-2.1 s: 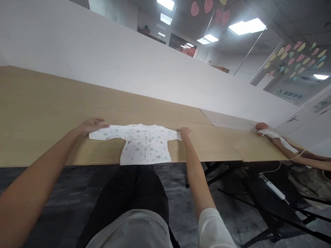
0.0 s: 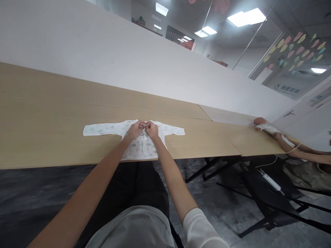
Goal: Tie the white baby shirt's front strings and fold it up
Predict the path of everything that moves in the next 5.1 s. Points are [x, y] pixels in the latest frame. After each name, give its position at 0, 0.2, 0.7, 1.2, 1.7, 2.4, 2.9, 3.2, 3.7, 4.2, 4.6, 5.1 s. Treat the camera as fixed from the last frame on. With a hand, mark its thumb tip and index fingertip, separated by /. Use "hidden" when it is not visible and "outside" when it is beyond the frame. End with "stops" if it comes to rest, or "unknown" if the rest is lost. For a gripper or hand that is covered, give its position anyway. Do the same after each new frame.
left hand: [144, 127]/[145, 124] [144, 127]/[146, 124] [142, 130]/[143, 128] [143, 131]/[143, 133] [143, 131]/[143, 132] [143, 130]/[144, 132] [143, 134]/[141, 137] [141, 139]/[142, 140] [142, 138]/[143, 139] [143, 136]/[145, 139] [140, 133]/[142, 135] [139, 126]/[142, 126]
right hand: [148, 126]/[145, 124] [147, 126]/[144, 124] [147, 128]/[145, 128] [147, 132]/[144, 133] [146, 131]/[144, 131] [146, 132]/[144, 129] [147, 135]/[145, 136] [146, 140]/[144, 141] [147, 139]/[144, 140] [146, 138]/[144, 135] [149, 137]/[148, 134] [145, 125]/[145, 126]

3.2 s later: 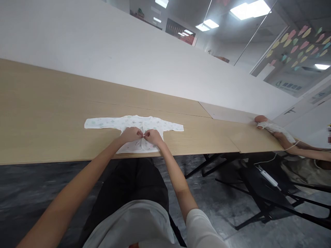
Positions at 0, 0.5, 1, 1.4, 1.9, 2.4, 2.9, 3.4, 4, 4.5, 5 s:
left hand: [141, 136]/[141, 137] [142, 135]/[142, 136] [143, 133]/[144, 135] [140, 130]/[142, 132] [138, 123]/[142, 123] [143, 123]/[143, 121] stops
right hand: [145, 137]/[143, 137] [146, 136]/[144, 137] [145, 135]/[143, 132] [148, 134]/[147, 131] [145, 122]/[145, 123] [146, 122]/[145, 122] [148, 122]/[145, 120] [146, 123]/[143, 121] [147, 123]/[144, 118] stops

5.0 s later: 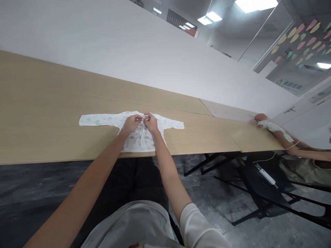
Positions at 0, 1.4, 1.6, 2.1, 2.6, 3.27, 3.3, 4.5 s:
left hand: [140, 120]/[142, 119] [140, 118]/[141, 119] [140, 119]/[141, 119] [140, 123]/[141, 123] [141, 126]/[145, 126] [143, 126]/[143, 125] [143, 126]/[143, 125] [143, 125]/[141, 121]
right hand: [145, 120]/[143, 115] [144, 121]/[143, 118] [145, 120]/[144, 119] [145, 121]/[142, 121] [143, 126]/[142, 123] [147, 126]/[145, 122] [147, 126]/[144, 121] [145, 126]/[144, 117]

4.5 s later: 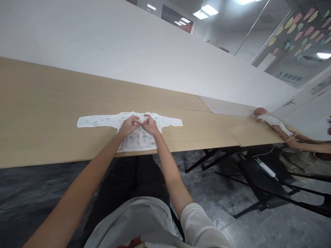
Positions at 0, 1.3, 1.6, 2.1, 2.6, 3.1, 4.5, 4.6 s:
left hand: [141, 124]/[139, 120] [138, 125]/[141, 123] [139, 125]/[141, 123] [134, 128]/[138, 130] [141, 133]/[142, 133] [141, 132]/[141, 133] [144, 131]/[141, 128] [144, 131]/[142, 128]
right hand: [144, 125]/[142, 116] [144, 125]/[141, 126] [143, 125]/[140, 126] [136, 133]/[142, 135] [143, 132]/[143, 130] stops

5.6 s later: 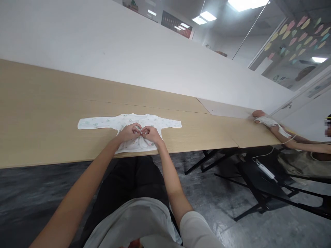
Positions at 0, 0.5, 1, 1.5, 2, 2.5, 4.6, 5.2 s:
white patterned baby shirt: [139, 136] [139, 135] [139, 135] [139, 134] [140, 134] [140, 134] [141, 122] [138, 124]
left hand: [141, 135]/[141, 130] [140, 135]/[142, 130] [139, 133]/[141, 133] [139, 131]/[142, 129] [140, 131]/[143, 130] [138, 132]/[142, 133] [118, 103]/[113, 102] [104, 126]/[99, 129]
right hand: [142, 135]/[141, 133] [143, 134]/[143, 131] [143, 134]/[142, 134] [140, 139]/[142, 138] [137, 149]/[145, 144] [143, 146]/[143, 147] [163, 107]/[167, 110] [161, 128]/[164, 128]

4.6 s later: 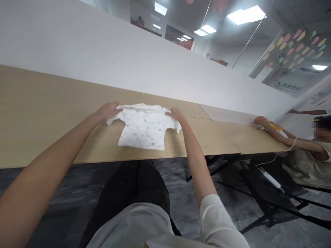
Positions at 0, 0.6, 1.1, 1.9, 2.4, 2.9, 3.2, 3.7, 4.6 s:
white patterned baby shirt: [144, 127] [142, 129] [143, 135] stops
left hand: [123, 108]/[118, 108] [110, 131]/[105, 133] [95, 136]/[98, 134] [81, 129]/[84, 127] [86, 138]/[92, 131] [88, 135]/[91, 132] [89, 135]/[91, 133] [88, 135]/[91, 133] [90, 133]/[90, 129]
right hand: [166, 113]/[169, 115] [163, 133]/[166, 133] [175, 141]/[172, 139] [186, 139]/[185, 136] [184, 132]/[182, 132] [138, 138]/[136, 138] [138, 142]/[135, 140] [138, 140]/[133, 136] [134, 141]/[134, 143]

